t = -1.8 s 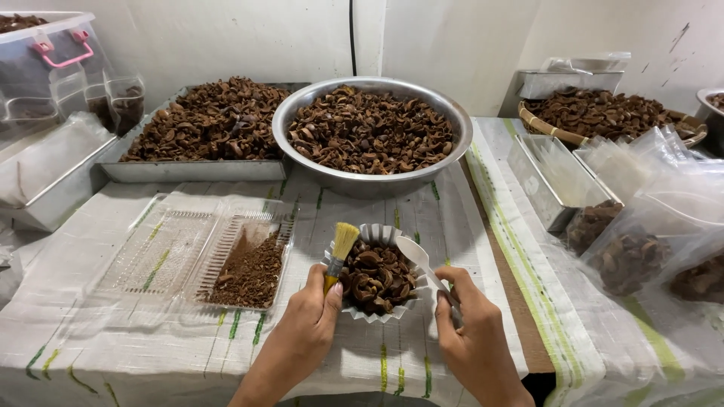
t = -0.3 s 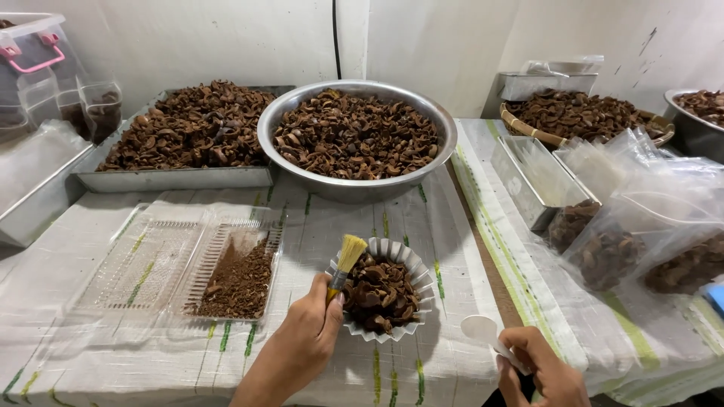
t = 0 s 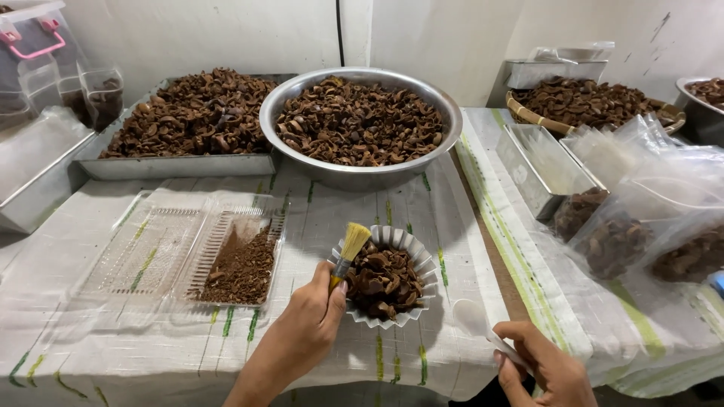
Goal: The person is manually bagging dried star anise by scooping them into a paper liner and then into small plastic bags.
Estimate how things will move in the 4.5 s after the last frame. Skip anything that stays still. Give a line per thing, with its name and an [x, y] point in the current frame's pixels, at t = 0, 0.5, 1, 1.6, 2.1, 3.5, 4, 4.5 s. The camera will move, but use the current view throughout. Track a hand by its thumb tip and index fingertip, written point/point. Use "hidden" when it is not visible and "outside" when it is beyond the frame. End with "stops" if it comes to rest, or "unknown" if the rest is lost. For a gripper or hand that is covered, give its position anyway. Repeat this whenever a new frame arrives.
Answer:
white plastic spoon: [490, 335] [496, 360] [707, 80] [687, 83] [698, 42] [648, 125] [660, 99] [674, 68]
small clear zip bag: hidden hidden hidden [662, 120] [668, 82] [669, 152] [678, 25] [640, 100]
left hand: [347, 286]/[350, 284] [342, 286]/[326, 261] [339, 292]/[325, 266] [338, 294]/[326, 267] [336, 291]/[320, 265] [338, 289]/[329, 266] [334, 289]/[336, 288] [335, 290]/[330, 270]
right hand: [501, 352]/[496, 340] [500, 373]/[494, 366] [690, 122]/[691, 113] [679, 103]/[686, 98] [701, 58]/[706, 65] [652, 146]/[668, 139] [711, 49]/[705, 58] [671, 85]/[681, 91]

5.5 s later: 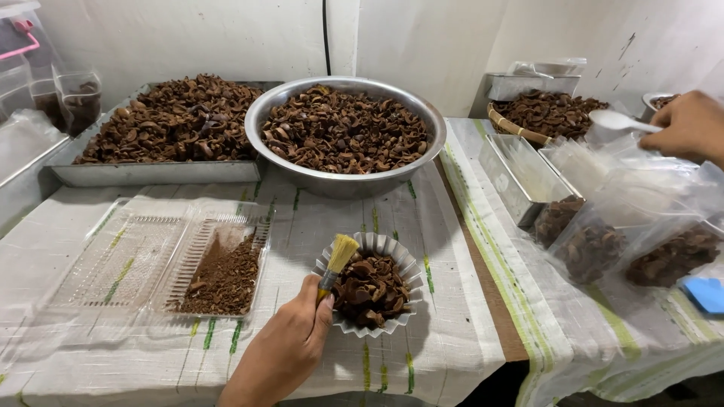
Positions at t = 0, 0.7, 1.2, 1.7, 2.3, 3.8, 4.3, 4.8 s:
yellow-handled paintbrush: [331, 270] [329, 270] [327, 274] [330, 277] [393, 286] [215, 242] [193, 260] [193, 260]
white plastic spoon: [632, 124] [624, 137] [678, 71] outside [443, 277] [602, 357] [532, 363] [468, 390]
small clear zip bag: [624, 145] [630, 151] [659, 110] [609, 77] [367, 243] [524, 295] [465, 301] [406, 331]
left hand: [333, 303]/[320, 278] [331, 302]/[327, 286] [329, 306]/[322, 286] [328, 306]/[334, 299] [395, 315]/[393, 291] [207, 255]/[226, 227] [256, 265]/[255, 220] [429, 375]/[367, 320]
right hand: [636, 144]/[649, 144] [634, 159]/[640, 156] [679, 88]/[686, 92] [679, 59]/[658, 57] [404, 292]/[392, 277] [532, 329]/[516, 311] [473, 337]/[456, 314] [449, 331]/[401, 309]

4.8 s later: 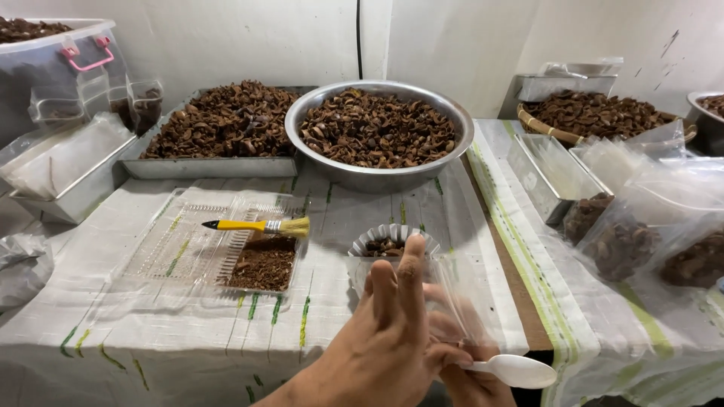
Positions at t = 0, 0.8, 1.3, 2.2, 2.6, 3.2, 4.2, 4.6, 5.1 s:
white plastic spoon: [493, 366] [503, 343] [568, 331] [542, 290] [530, 259] [520, 267] [518, 238] [472, 250] [475, 239]
small clear zip bag: [436, 303] [413, 311] [462, 323] [442, 288] [433, 266] [432, 269] [415, 253] [387, 252] [367, 265]
left hand: [457, 340]/[406, 269] [434, 341]/[441, 278] [383, 307]/[401, 328] [376, 292]/[395, 257] [375, 266]/[373, 243] [381, 280]/[393, 277] [366, 271]/[364, 239] [425, 300]/[422, 214] [404, 302]/[369, 232]
right hand: [477, 311]/[430, 290] [455, 335]/[416, 321] [513, 329]/[504, 329] [479, 298]/[456, 263] [479, 273]/[452, 252] [463, 281]/[440, 255] [475, 273]/[447, 249] [423, 272]/[413, 283] [449, 250]/[440, 230]

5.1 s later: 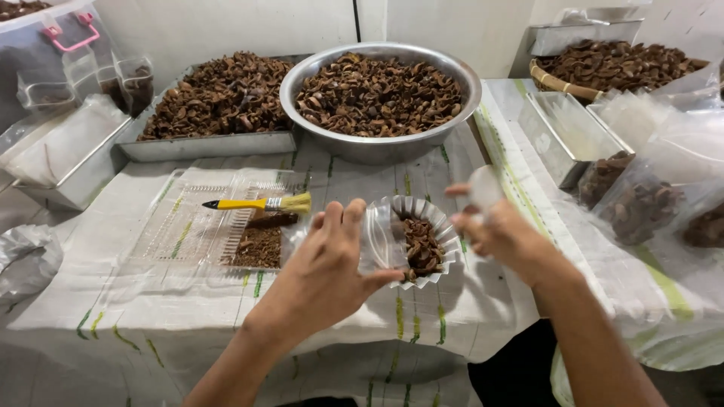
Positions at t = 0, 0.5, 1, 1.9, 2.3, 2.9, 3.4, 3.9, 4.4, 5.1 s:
white plastic spoon: [480, 206] [515, 215] [525, 225] [520, 233] [502, 221] [510, 221] [492, 196] [312, 261] [518, 196] [492, 219]
small clear zip bag: [364, 237] [381, 225] [379, 215] [379, 214] [377, 222] [378, 223] [369, 220] stops
left hand: [404, 274]/[365, 204] [416, 261]/[381, 182] [412, 254]/[385, 185] [411, 252]/[381, 181] [410, 261]/[380, 187] [405, 264]/[377, 192] [397, 256]/[365, 188] [385, 260]/[363, 191] [400, 255]/[368, 191] [400, 257]/[370, 189]
right hand: [452, 218]/[442, 198] [485, 224]/[488, 204] [527, 233]/[528, 218] [532, 235]/[536, 228] [508, 224]/[503, 221] [531, 222]/[505, 218] [514, 220]/[488, 204] [318, 287]/[298, 264] [535, 198]/[525, 194] [511, 204]/[497, 217]

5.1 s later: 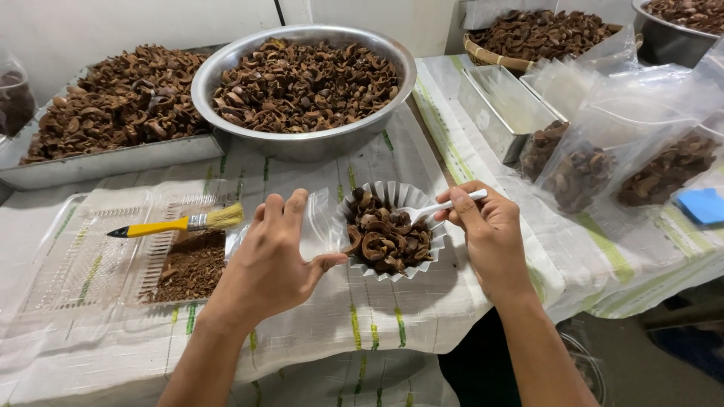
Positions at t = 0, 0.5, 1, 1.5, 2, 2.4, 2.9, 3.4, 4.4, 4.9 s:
white plastic spoon: [437, 208] [445, 208] [444, 211] [426, 204] [449, 198] [435, 207] [433, 217] [438, 222] [442, 214] [444, 211]
small clear zip bag: [312, 224] [328, 203] [320, 223] [319, 227] [319, 225] [318, 229] stops
dried brown star anise piece: hidden [401, 210] [399, 213] [378, 213] hidden hidden hidden hidden hidden hidden
dried brown star anise piece: hidden hidden hidden hidden hidden hidden hidden [402, 226] [398, 216] [399, 208]
left hand: [346, 262]/[305, 190] [360, 246]/[329, 181] [352, 262]/[321, 206] [349, 265]/[323, 206] [345, 263]/[318, 203] [342, 270]/[315, 201] [341, 271]/[315, 206] [347, 272]/[318, 210] stops
right hand: [453, 189]/[441, 205] [479, 195]/[461, 199] [481, 196]/[463, 202] [462, 187]/[444, 193] [480, 191]/[463, 195] [450, 210]/[433, 208] [445, 220]/[427, 219] [444, 220]/[437, 217] [470, 202]/[460, 214] [474, 199]/[459, 201]

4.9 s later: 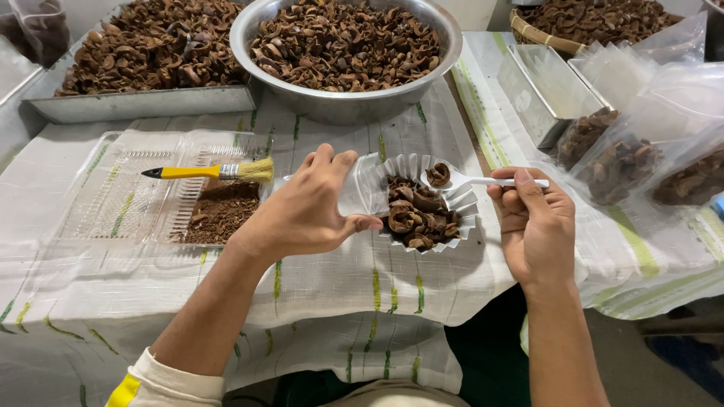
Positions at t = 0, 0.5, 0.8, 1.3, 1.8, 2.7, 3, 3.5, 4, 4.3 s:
white plastic spoon: [484, 181] [418, 178] [498, 173] [475, 186] [475, 184] [483, 172] [431, 166] [486, 182] [485, 191] [489, 203]
dried brown star anise piece: hidden hidden hidden hidden [429, 192] [438, 172] [391, 176] hidden hidden hidden
left hand: [382, 231]/[356, 170] [383, 231]/[358, 172] [382, 233]/[356, 173] [381, 233]/[358, 170] [374, 235]/[356, 161] [383, 225]/[359, 158] [382, 225]/[358, 156] [379, 225]/[356, 152] [375, 229]/[359, 159] [376, 230]/[360, 160]
right hand: [518, 171]/[501, 172] [437, 184]/[423, 177] [519, 169]/[503, 170] [493, 173]/[478, 178] [508, 171]/[485, 173] [520, 160]/[498, 161] [466, 153]/[443, 157] [515, 176]/[490, 177] [510, 181]/[484, 185] [508, 197]/[486, 202]

